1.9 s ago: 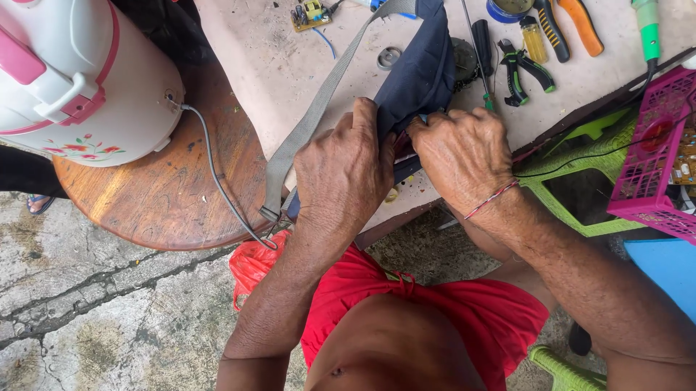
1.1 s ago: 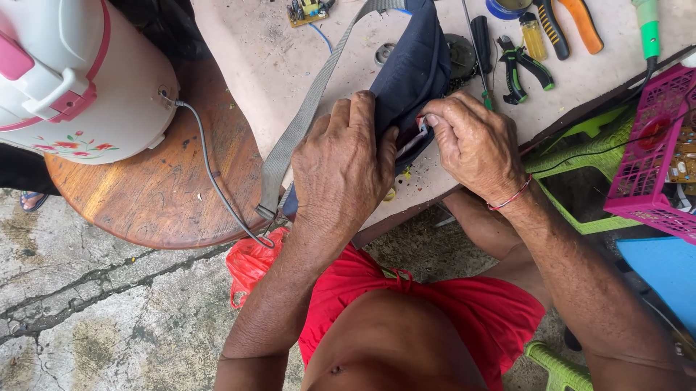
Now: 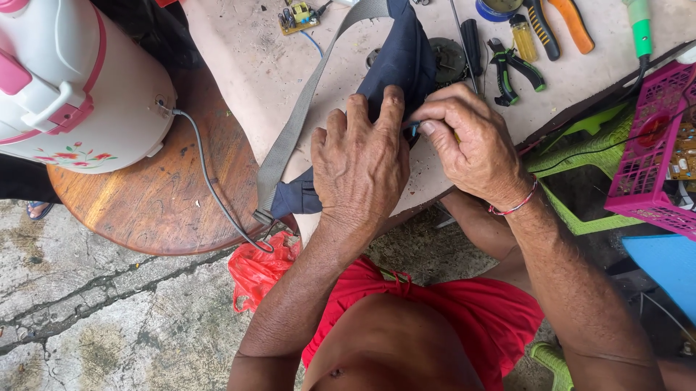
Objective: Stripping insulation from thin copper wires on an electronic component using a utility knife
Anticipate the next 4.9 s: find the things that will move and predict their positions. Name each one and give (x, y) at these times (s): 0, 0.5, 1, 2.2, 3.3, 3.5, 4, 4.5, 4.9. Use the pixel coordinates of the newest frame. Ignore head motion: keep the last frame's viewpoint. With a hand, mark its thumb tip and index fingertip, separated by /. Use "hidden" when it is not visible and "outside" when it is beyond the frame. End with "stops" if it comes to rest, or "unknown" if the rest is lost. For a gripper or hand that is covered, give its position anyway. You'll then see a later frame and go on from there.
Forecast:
navy waist bag with grey strap: (389, 92) (388, 92) (384, 92) (368, 129) (363, 112) (359, 109) (364, 103) stops
blue banknote: (414, 129) (407, 114) (395, 101) (137, 194) stops
green banknote: hidden hidden hidden hidden hidden (371, 150) (389, 134) (389, 131) (383, 131)
left hand: (393, 131)/(389, 91) (392, 127)/(381, 121) (377, 122)/(373, 119) (140, 194)/(92, 176) (334, 143)/(327, 92) (333, 142)/(325, 91) (380, 150)/(370, 147) (384, 153)/(361, 157) (383, 148)/(353, 154)
right hand: (428, 119)/(416, 115) (429, 150)/(403, 132) (432, 158)/(401, 122) (420, 162)/(397, 139) (379, 153)/(384, 159) (383, 139)/(373, 140) (406, 126)/(392, 121) (393, 131)/(405, 127) (389, 149)/(393, 137)

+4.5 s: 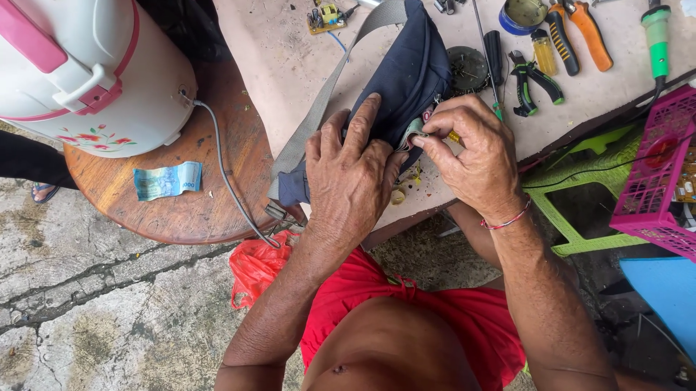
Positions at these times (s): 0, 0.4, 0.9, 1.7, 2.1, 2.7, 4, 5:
navy waist bag with grey strap: (391, 103) (394, 100) (395, 98) (377, 113) (375, 111) (378, 116) (379, 114) (374, 120)
purple banknote: hidden (398, 141) (396, 139) (225, 125) (163, 180) (188, 156) (184, 168) (184, 168)
green banknote: (412, 133) (407, 133) (419, 128) (375, 151) (373, 146) (388, 138) (389, 138) hidden
beige banknote: hidden hidden hidden hidden (178, 191) (201, 168) (299, 137) hidden
left hand: (405, 155)/(382, 157) (406, 149)/(375, 153) (386, 151)/(377, 149) (204, 149)/(211, 153) (156, 182)/(164, 192) (174, 157)/(185, 165) (277, 131)/(274, 114) (425, 182)/(414, 154)
right hand: (416, 133)/(429, 130) (411, 151)/(416, 139) (432, 125)/(434, 121) (410, 159)/(398, 157) (398, 168)/(388, 147) (410, 174)/(394, 151) (416, 177)/(389, 154) (429, 130)/(429, 121)

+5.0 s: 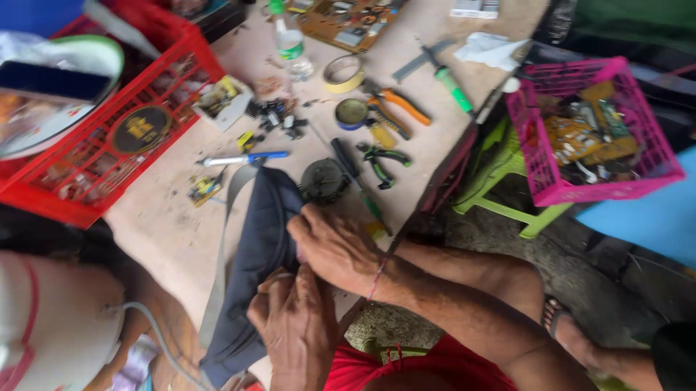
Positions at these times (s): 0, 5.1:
navy waist bag with grey strap: (256, 261) (112, 324)
purple banknote: (136, 364) outside
left hand: (325, 284)/(305, 267) outside/(97, 390)
right hand: (307, 240)/(303, 235) (421, 372)/(402, 379)

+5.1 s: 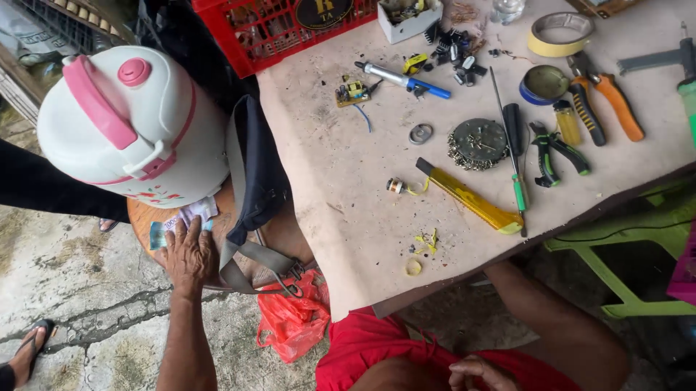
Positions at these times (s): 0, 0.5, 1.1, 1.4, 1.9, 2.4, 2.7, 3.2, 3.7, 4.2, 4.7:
purple banknote: (194, 213) (191, 217) (187, 225) (187, 225) (187, 225) (187, 225) hidden hidden hidden hidden hidden
small black and yellow coil with copper wire: (397, 187) (397, 187) (397, 187) (395, 188) (398, 229) (410, 246) (406, 243) (420, 229) (418, 217) (407, 213) (415, 218)
left hand: (206, 229)/(196, 215) (192, 236)/(169, 222) (394, 197)/(388, 165) (388, 195)/(388, 179) (402, 240)/(403, 218) (420, 261)/(419, 232) (422, 255)/(417, 232) (429, 237)/(427, 214) (424, 225)/(429, 209) (413, 221)/(418, 205) (414, 229)/(421, 206)
right hand: (473, 380)/(447, 371) (515, 311)/(514, 287) (449, 197)/(449, 177) (443, 196)/(445, 180) (415, 226)/(408, 217) (442, 233)/(435, 244) (441, 240)/(433, 247) (486, 225)/(479, 228) (507, 202)/(496, 200) (469, 202)/(455, 200) (477, 230)/(479, 223)

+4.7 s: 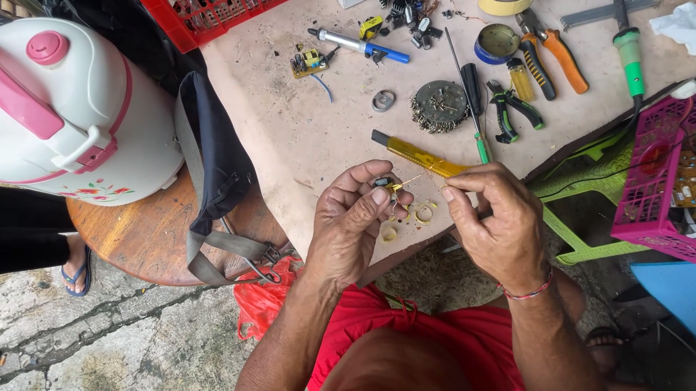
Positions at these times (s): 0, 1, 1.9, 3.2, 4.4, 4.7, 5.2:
small black and yellow coil with copper wire: (385, 184) (418, 195) (414, 187) (387, 181) (396, 183) (398, 186) (388, 191)
left hand: (385, 194)/(390, 171) (423, 204)/(422, 180) (411, 196)/(423, 176) (403, 185)/(397, 175) (407, 198)/(386, 175) (405, 202)/(392, 180) (408, 207)/(388, 188)
right hand: (447, 188)/(448, 181) (503, 176)/(497, 174) (577, 159)/(576, 169) (605, 172)/(598, 182) (442, 204)/(452, 160) (420, 204)/(417, 189) (428, 203)/(424, 199)

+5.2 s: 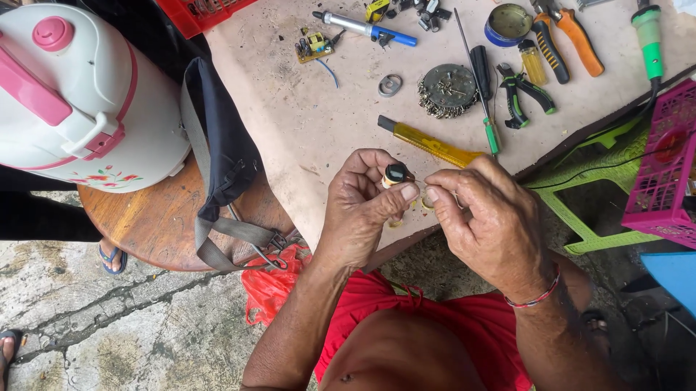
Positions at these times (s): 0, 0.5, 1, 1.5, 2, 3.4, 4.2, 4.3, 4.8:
small black and yellow coil with copper wire: (395, 175) (389, 171) (402, 170) (404, 167) (398, 163) (398, 154) (446, 130) (453, 140) (464, 163)
left hand: (415, 191)/(395, 172) (407, 176)/(405, 160) (405, 176)/(408, 152) (417, 174)/(419, 156) (395, 164)/(404, 151) (398, 149)/(401, 140) (456, 140)/(444, 118) (464, 150)/(453, 126) (463, 170)/(474, 151)
right hand: (436, 187)/(432, 183) (452, 186)/(446, 180) (434, 185)/(426, 185) (468, 178)/(460, 178) (492, 170)/(486, 168) (552, 160)/(547, 160) (626, 137)/(642, 83) (550, 147)/(559, 97) (499, 171)/(492, 168)

